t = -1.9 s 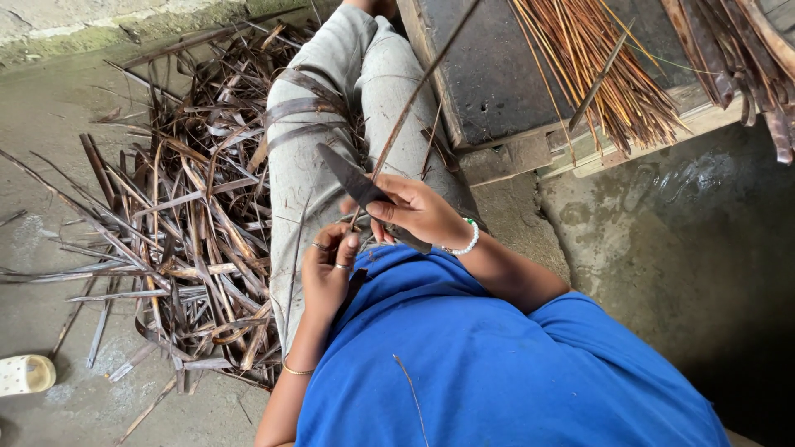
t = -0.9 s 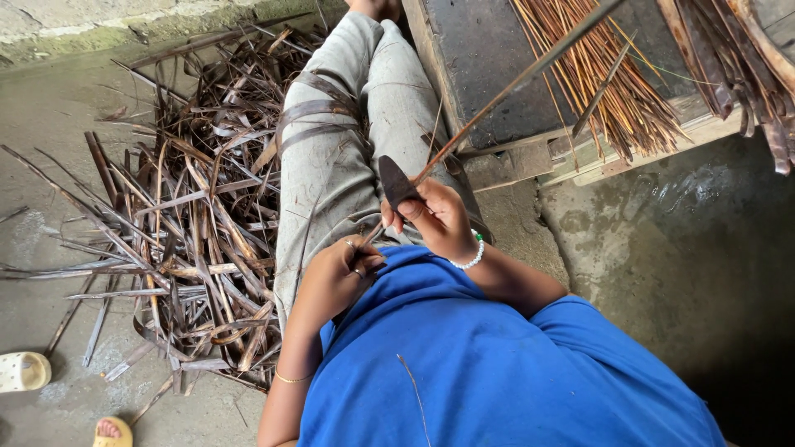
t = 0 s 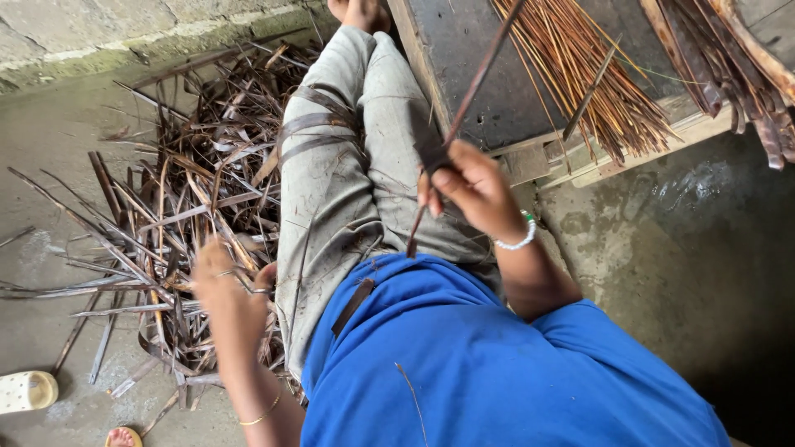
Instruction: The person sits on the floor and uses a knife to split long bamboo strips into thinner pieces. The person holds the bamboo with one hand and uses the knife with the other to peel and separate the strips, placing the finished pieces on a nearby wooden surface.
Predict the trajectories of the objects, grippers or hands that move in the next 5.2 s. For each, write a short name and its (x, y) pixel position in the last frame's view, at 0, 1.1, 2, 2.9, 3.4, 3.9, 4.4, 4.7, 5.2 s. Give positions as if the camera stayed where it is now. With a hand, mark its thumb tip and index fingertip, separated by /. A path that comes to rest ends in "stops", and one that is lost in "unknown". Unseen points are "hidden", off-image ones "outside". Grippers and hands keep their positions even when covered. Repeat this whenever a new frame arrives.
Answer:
dark-bladed knife: (435, 155) (378, 202) (384, 248) (378, 259) (387, 267) (391, 231) (419, 172) (423, 200) (488, 134)
long thin brown bamboo strip: (470, 97) (400, 118) (511, 124) (396, 110) (415, 109) (404, 87) (465, 45) (471, 42) (465, 110)
left hand: (277, 253)/(234, 230) (373, 250)/(383, 245) (360, 249)/(366, 251) (362, 260)/(362, 279) (364, 268)/(364, 280) (358, 247)/(371, 259) (337, 281)/(359, 265) (329, 284)/(353, 263) (251, 327)/(279, 296)
right hand: (437, 173)/(424, 171) (391, 211)/(367, 183) (398, 253)/(366, 216) (387, 261)/(356, 235) (398, 267)/(361, 246) (399, 239)/(368, 206) (432, 193)/(414, 151) (426, 207)/(396, 163) (495, 153)/(490, 101)

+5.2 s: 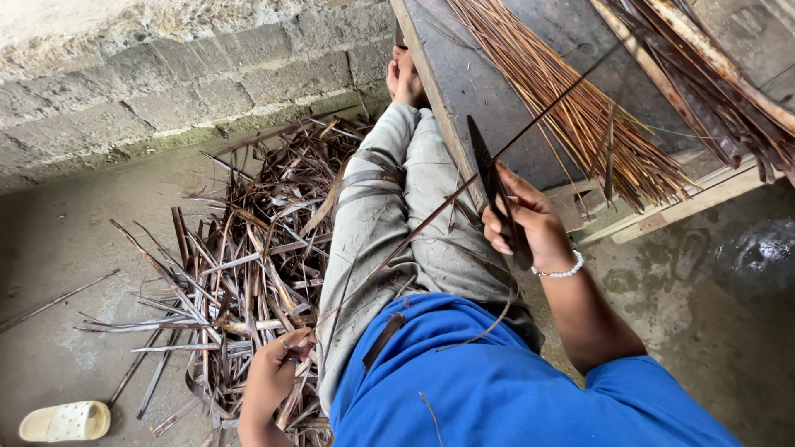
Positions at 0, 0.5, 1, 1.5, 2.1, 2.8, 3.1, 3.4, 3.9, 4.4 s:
dark-bladed knife: (496, 192) (424, 229) (476, 189) (435, 258) (399, 279) (409, 250) (387, 285) (420, 232) (393, 290) (386, 311)
long thin brown bamboo strip: (478, 174) (443, 170) (404, 229) (283, 231) (391, 242) (430, 165) (438, 163) (448, 162) (384, 180) (380, 178)
left hand: (286, 363)/(313, 336) (342, 310)/(352, 302) (287, 355)/(304, 332) (278, 351)/(278, 311) (361, 290)/(367, 276) (351, 290)/(361, 293) (358, 292)/(370, 304) (349, 306)/(359, 320) (360, 298)/(374, 303) (364, 314)/(367, 326)
right hand: (503, 208)/(496, 165) (436, 241)/(422, 201) (483, 202)/(477, 162) (440, 263)/(419, 213) (406, 281)/(387, 273) (413, 250)/(393, 218) (392, 286)/(366, 262) (426, 239)/(409, 210) (398, 292)/(366, 263) (392, 314)/(356, 289)

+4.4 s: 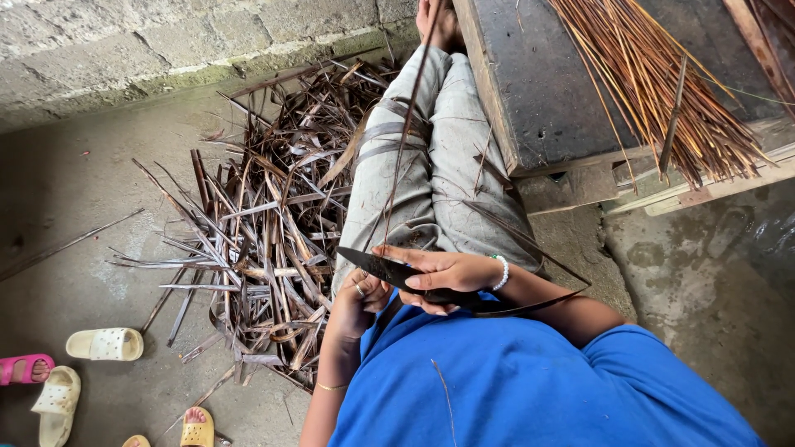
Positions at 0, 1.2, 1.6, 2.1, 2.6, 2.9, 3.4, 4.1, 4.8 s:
dark-bladed knife: (405, 277) (432, 216) (453, 174) (458, 193) (455, 197) (437, 226) (521, 148) (536, 149) (410, 261)
long thin brown bamboo strip: (406, 130) (457, 146) (465, 140) (470, 142) (471, 151) (453, 167) (425, 219) (474, 177) (470, 164)
left hand: (380, 275)/(383, 287) (376, 268)/(386, 269) (368, 271)/(382, 281) (351, 279)/(365, 293) (375, 270)/(373, 249) (403, 254)/(408, 251) (363, 270)/(372, 278) (360, 272)/(367, 261) (372, 265)/(379, 262)
right hand: (411, 281)/(374, 251) (441, 225)/(417, 186) (468, 190)/(456, 152) (470, 195)/(454, 157) (468, 210)/(452, 172) (447, 236)/(426, 201) (529, 159)/(529, 116) (538, 163)/(520, 144) (418, 264)/(388, 232)

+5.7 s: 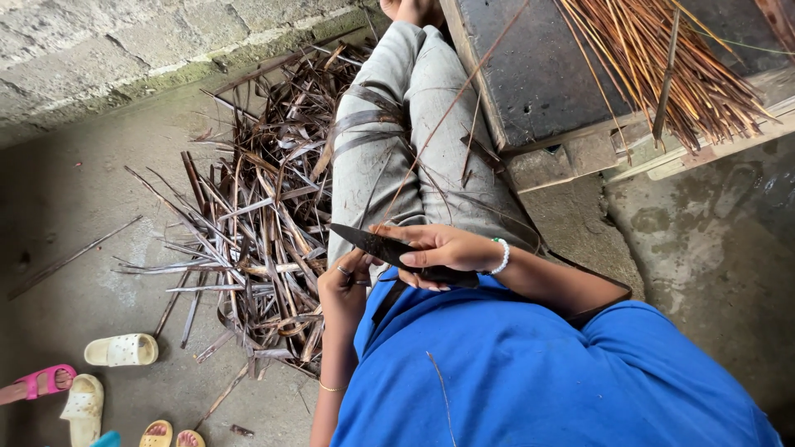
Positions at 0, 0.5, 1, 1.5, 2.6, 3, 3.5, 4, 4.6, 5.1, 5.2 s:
dark-bladed knife: (400, 255) (440, 198) (452, 183) (443, 193) (447, 198) (475, 181) (474, 204) (483, 176) (585, 103) (437, 219) (430, 224)
long thin brown bamboo strip: (447, 114) (463, 111) (473, 94) (473, 110) (468, 129) (465, 154) (449, 179) (456, 154) (415, 182) (299, 261) (311, 257)
left hand: (368, 257)/(373, 249) (368, 255)/(371, 246) (359, 265)/(371, 265) (365, 265)/(376, 271) (383, 253)/(393, 247) (354, 271)/(372, 268) (348, 276)/(369, 276) (336, 290)/(351, 273) (272, 314)/(284, 293) (247, 299)/(245, 298) (270, 296)/(268, 295)
right hand: (407, 258)/(373, 228) (445, 205)/(421, 160) (459, 195)/(434, 150) (454, 204)/(425, 161) (460, 211)/(431, 168) (490, 196)/(463, 152) (487, 214)/(445, 170) (493, 187)/(465, 142) (582, 113)/(579, 58) (452, 224)/(407, 195) (440, 228)/(398, 195)

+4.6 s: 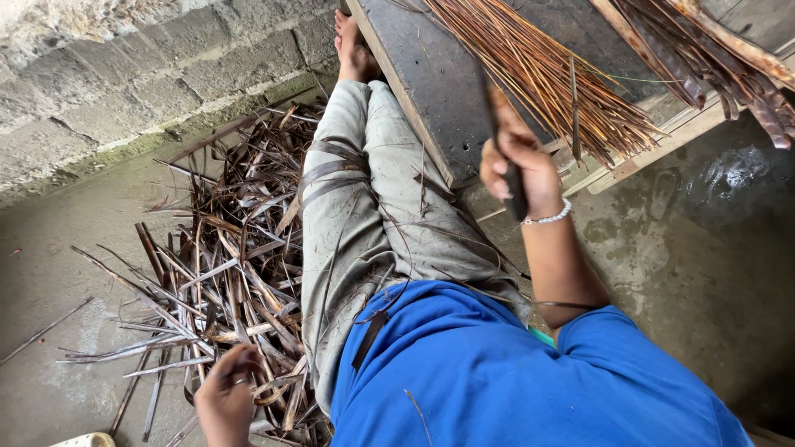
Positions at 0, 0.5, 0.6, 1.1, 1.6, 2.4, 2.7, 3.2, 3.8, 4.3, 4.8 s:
dark-bladed knife: (501, 139) (391, 254) (385, 260) (396, 232) (383, 262) (378, 271) (378, 275) (377, 273) (394, 226) (387, 228) (402, 203)
long thin brown bamboo strip: (373, 223) (264, 315) (276, 310) (369, 228) (377, 246) (367, 264) (363, 269) stops
left hand: (242, 377)/(252, 352) (211, 363)/(210, 362) (237, 356)/(234, 355) (328, 329)/(336, 308) (359, 292)/(366, 281) (355, 286)/(367, 289) (355, 287)/(373, 296) (352, 287)/(364, 291) (350, 293)/(363, 293) (349, 293)/(364, 299) (349, 295)/(366, 301)
right hand: (500, 147)/(488, 103) (404, 257)/(362, 236) (394, 262)/(353, 237) (404, 236)/(376, 218) (392, 264)/(357, 243) (386, 276)/(347, 255) (385, 279)/(348, 261) (381, 275)/(346, 256) (396, 227)/(380, 223) (390, 230)/(371, 188) (408, 210)/(387, 192)

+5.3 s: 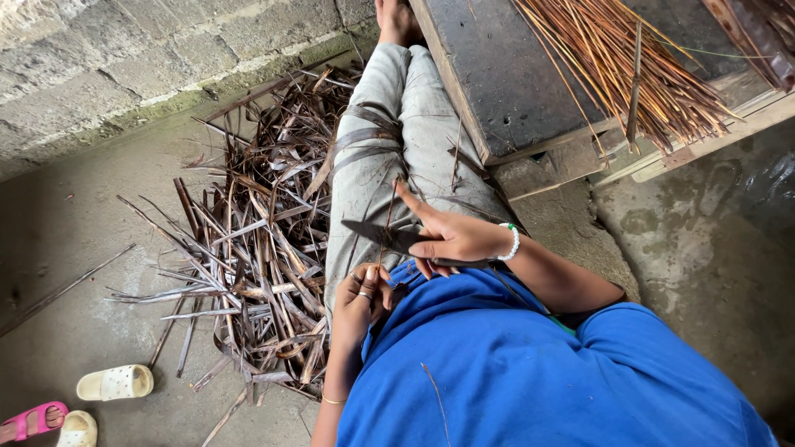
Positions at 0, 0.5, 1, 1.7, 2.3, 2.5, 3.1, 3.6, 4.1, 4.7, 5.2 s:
dark-bladed knife: (410, 243) (411, 228) (416, 213) (420, 197) (417, 236) (438, 197) (673, 84) (626, 106) (576, 78) outside hidden
long thin brown bamboo strip: (381, 248) (381, 249) (382, 243) (381, 241) (404, 233) (429, 207) (607, 55) (587, 61) hidden hidden hidden
left hand: (373, 268)/(390, 278) (371, 267)/(385, 279) (374, 265)/(386, 277) (372, 268)/(384, 279) (380, 272)/(388, 270) (372, 274)/(380, 267) (226, 330)/(223, 300) (471, 286)/(485, 259) (527, 297)/(549, 253) (428, 245)/(453, 240) (177, 305)/(174, 308)
right hand: (415, 251)/(394, 189) (415, 233)/(385, 207) (420, 211)/(397, 184) (423, 206)/(402, 171) (412, 222)/(395, 225) (442, 183)/(434, 184) (641, 78)/(661, 73) (605, 107)/(616, 115) (568, 92)/(589, 77) (681, 25)/(689, 6) (728, 24)/(733, 24)

